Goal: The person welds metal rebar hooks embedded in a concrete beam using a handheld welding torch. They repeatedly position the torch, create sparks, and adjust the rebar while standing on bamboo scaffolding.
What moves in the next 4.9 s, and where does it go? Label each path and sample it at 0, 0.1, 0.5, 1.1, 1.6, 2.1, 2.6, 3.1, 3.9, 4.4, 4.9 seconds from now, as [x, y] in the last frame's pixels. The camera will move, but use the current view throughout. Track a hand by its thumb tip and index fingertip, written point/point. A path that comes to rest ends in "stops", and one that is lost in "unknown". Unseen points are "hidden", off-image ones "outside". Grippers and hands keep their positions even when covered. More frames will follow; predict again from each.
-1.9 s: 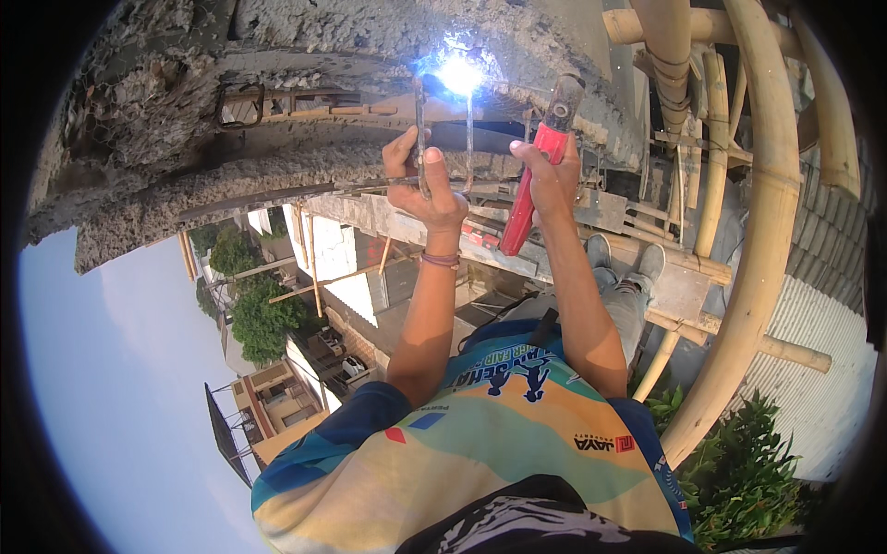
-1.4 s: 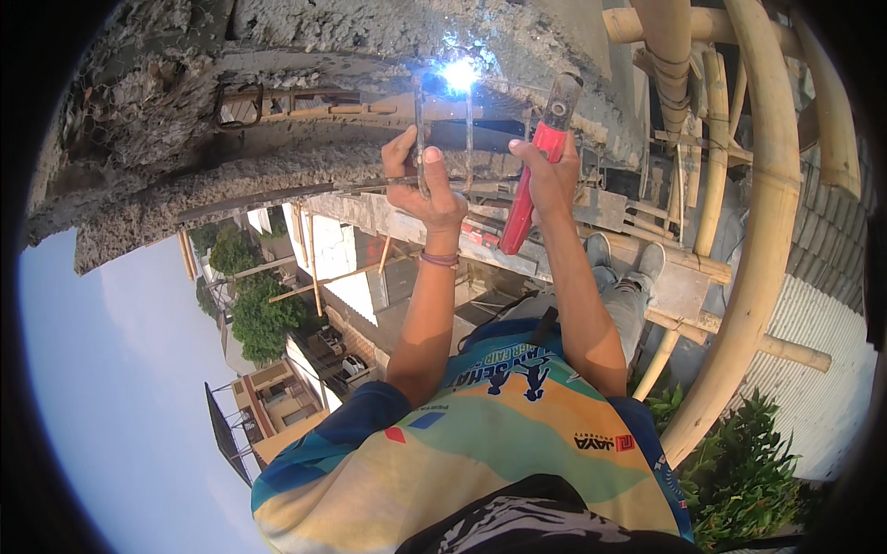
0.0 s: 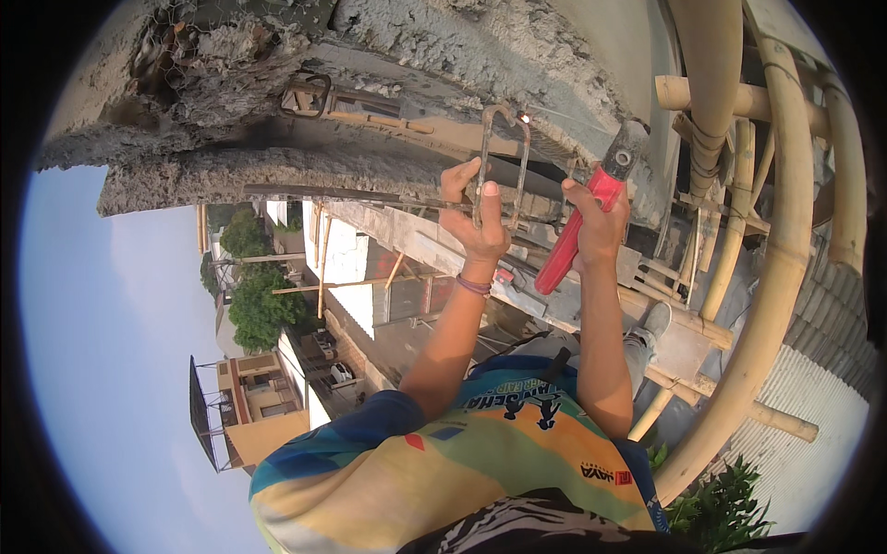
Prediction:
red welding electrode holder: [593, 205] [591, 203] [591, 199] [605, 197] [613, 196] [635, 197] [608, 191] [622, 186] [637, 194] [715, 343] [660, 348]
left hand: [489, 186]/[476, 161] [488, 185]/[476, 161] [490, 185]/[478, 161] [496, 191]/[485, 167] [503, 196]/[490, 176] [510, 192]/[499, 170] [505, 193]/[491, 170] [513, 192]/[498, 169] [515, 191]/[500, 165] [512, 180]/[494, 157] [509, 239]/[480, 202]
right hand: [567, 181]/[592, 170] [562, 180]/[587, 170] [560, 177]/[585, 168] [571, 178]/[596, 168] [570, 183]/[602, 161] [592, 182]/[631, 159] [568, 182]/[600, 158] [582, 184]/[630, 140] [601, 192]/[644, 149] [715, 308]/[760, 293] [665, 317]/[694, 311]

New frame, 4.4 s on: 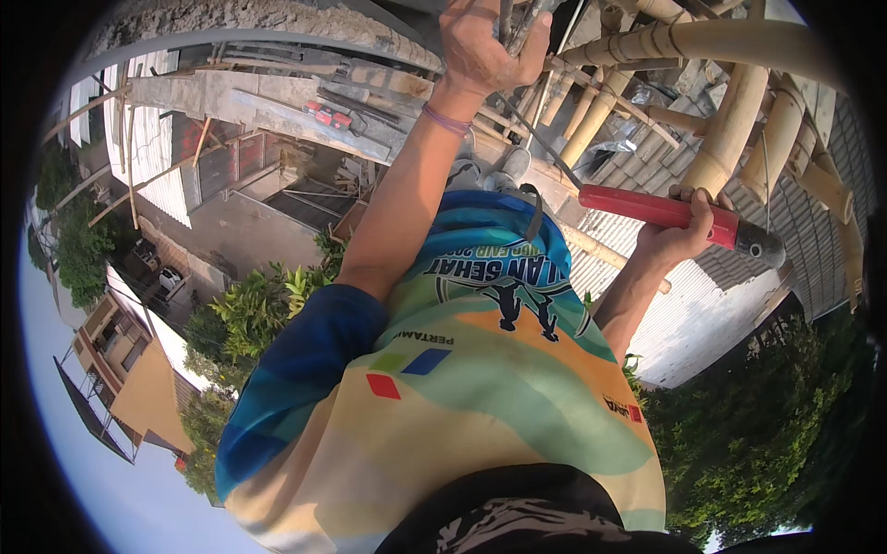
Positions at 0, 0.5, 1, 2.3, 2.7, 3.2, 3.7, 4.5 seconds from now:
red welding electrode holder: [682, 216] [621, 207] [584, 207] [502, 163] [513, 195] [622, 229] [689, 120] [642, 60]
grey welding cable: [520, 122] [520, 122] [488, 164] [422, 83] [411, 144] [387, 234] [476, 239] [479, 256]
left hand: [544, 12]/outside [474, 72]/[448, 21] [491, 139]/[486, 131] [437, 9]/[446, 14] [398, 76]/[404, 77] [362, 142]/[377, 113] [389, 92]/[355, 111] [405, 107]/[414, 130]
right hand: [694, 193]/[718, 192] [639, 184]/[652, 182] [617, 178]/[606, 185] [540, 156]/[524, 156] [538, 177]/[521, 173] [638, 206]/[657, 186] [668, 97]/[715, 83] [606, 42]/[671, 22]

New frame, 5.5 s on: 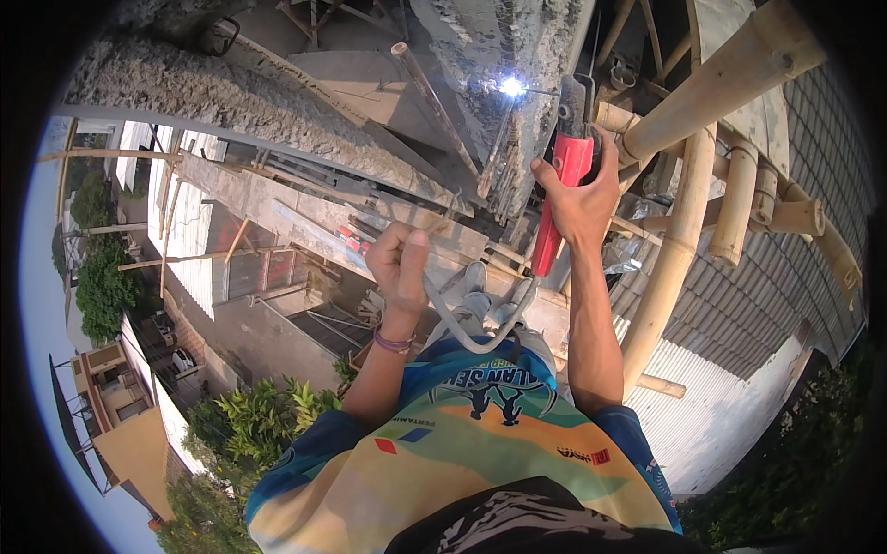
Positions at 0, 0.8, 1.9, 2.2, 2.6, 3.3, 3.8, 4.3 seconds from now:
red welding electrode holder: [568, 169] [563, 168] [561, 168] [574, 180] [555, 177] [550, 171] stops
left hand: [418, 233]/[419, 254] [409, 238]/[412, 261] [408, 238]/[409, 260] [405, 241]/[406, 266] [406, 247]/[405, 272] [407, 249]/[402, 276] stops
right hand: [538, 164]/[591, 129] [533, 161]/[587, 130] [531, 160]/[586, 131] [544, 168]/[598, 149] [532, 165]/[576, 143] [527, 160]/[571, 136] stops

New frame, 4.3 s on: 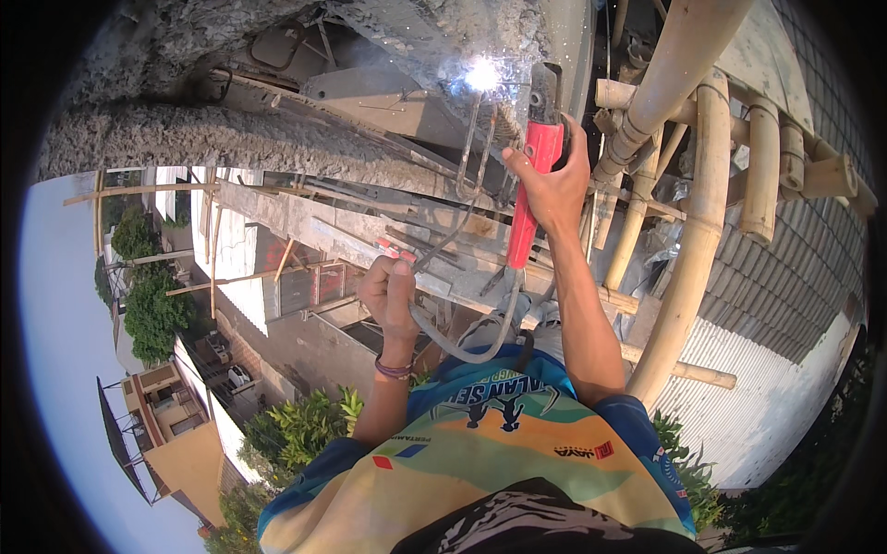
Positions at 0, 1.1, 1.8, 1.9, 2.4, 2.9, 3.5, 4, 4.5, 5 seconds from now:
red welding electrode holder: [539, 159] [533, 157] [580, 215] [583, 250] [619, 319] [576, 329] [562, 312] [559, 317] [569, 331] [546, 331]
grey welding cable: [443, 342] [443, 341] [470, 350] [474, 353] [507, 323] [491, 299] [480, 288] [440, 324] stops
left hand: [396, 263]/[401, 288] [397, 264]/[400, 290] [445, 257]/[439, 268] [458, 257]/[452, 265] [473, 272]/[476, 282] [476, 286]/[476, 290] [474, 268]/[475, 258] [502, 178]/[454, 144] [498, 173]/[460, 135] [476, 258]/[470, 240]
right hand: [509, 151]/[561, 117] [503, 148]/[558, 114] [536, 209]/[612, 170] [542, 236]/[620, 199] [628, 288]/[658, 280] [580, 302]/[618, 302] [556, 287]/[604, 288] [552, 294]/[598, 296] [562, 308]/[609, 311] [524, 315]/[583, 297]

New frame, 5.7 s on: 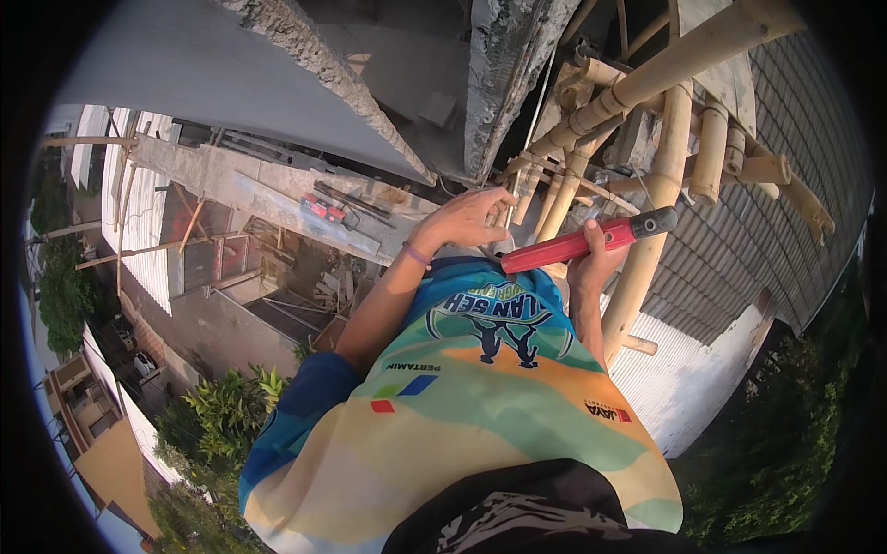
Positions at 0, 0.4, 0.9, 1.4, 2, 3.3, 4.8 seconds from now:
red welding electrode holder: [590, 241] [590, 232] [495, 238] [406, 285] [387, 294] [409, 269] [366, 288]
grey welding cable: [485, 252] [485, 252] [437, 312] [445, 348] [412, 286] [421, 255] hidden
dark metal pipe: [351, 199] [351, 199] [351, 199] [351, 199] [351, 199] [345, 203] [604, 264]
left hand: [505, 230]/[509, 201] [543, 279]/[546, 262] [481, 276]/[473, 265] [429, 302]/[430, 307] [397, 286]/[400, 289] [421, 261]/[421, 264] [371, 278]/[369, 288]
right hand: [588, 222]/[609, 218] [564, 224]/[583, 217] [545, 264]/[555, 242] [547, 264]/[554, 253] [448, 239]/[452, 231] [357, 214]/[361, 212] [597, 314]/[612, 315]

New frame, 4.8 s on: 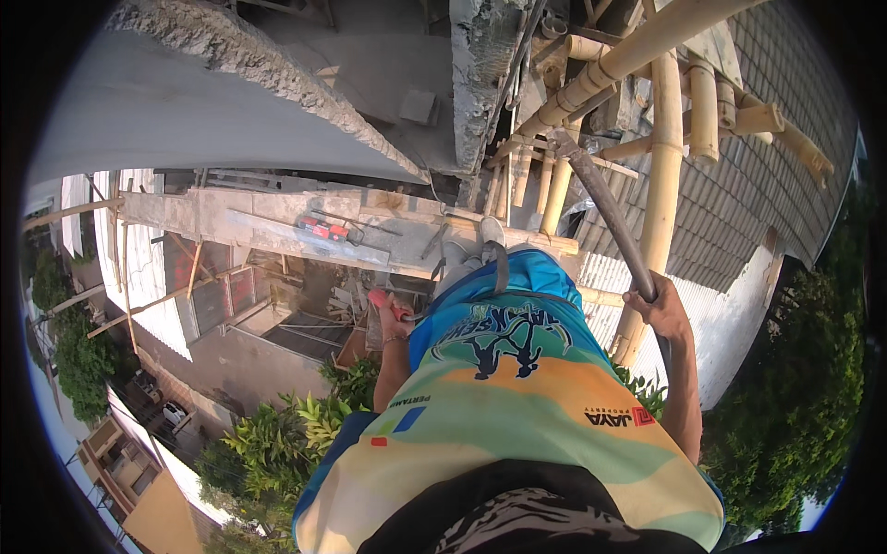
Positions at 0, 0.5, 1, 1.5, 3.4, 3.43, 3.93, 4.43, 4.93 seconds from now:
red welding electrode holder: [388, 303] [378, 322] [273, 274] [148, 98] [151, 89] [151, 89] [156, 88] [153, 88] [158, 81]
dark metal pipe: [626, 247] [645, 125] [643, 135] [640, 133] [638, 136] [638, 136] [630, 130] [633, 129] [636, 134]
left hand: [390, 293]/[391, 302] [380, 308]/[384, 316] [298, 247]/[299, 253] [226, 47]/[188, 84] [225, 41]/[186, 76] [226, 41]/[187, 77] [224, 37]/[196, 72] [224, 39]/[191, 70] [218, 36]/[175, 69]
right hand: [626, 294]/[639, 292] [654, 164]/[665, 151] [648, 159]/[662, 155] [645, 158]/[662, 168] [642, 163]/[658, 169] [641, 163]/[657, 168] [632, 158]/[644, 168] [639, 158]/[652, 163] [641, 157]/[655, 158]

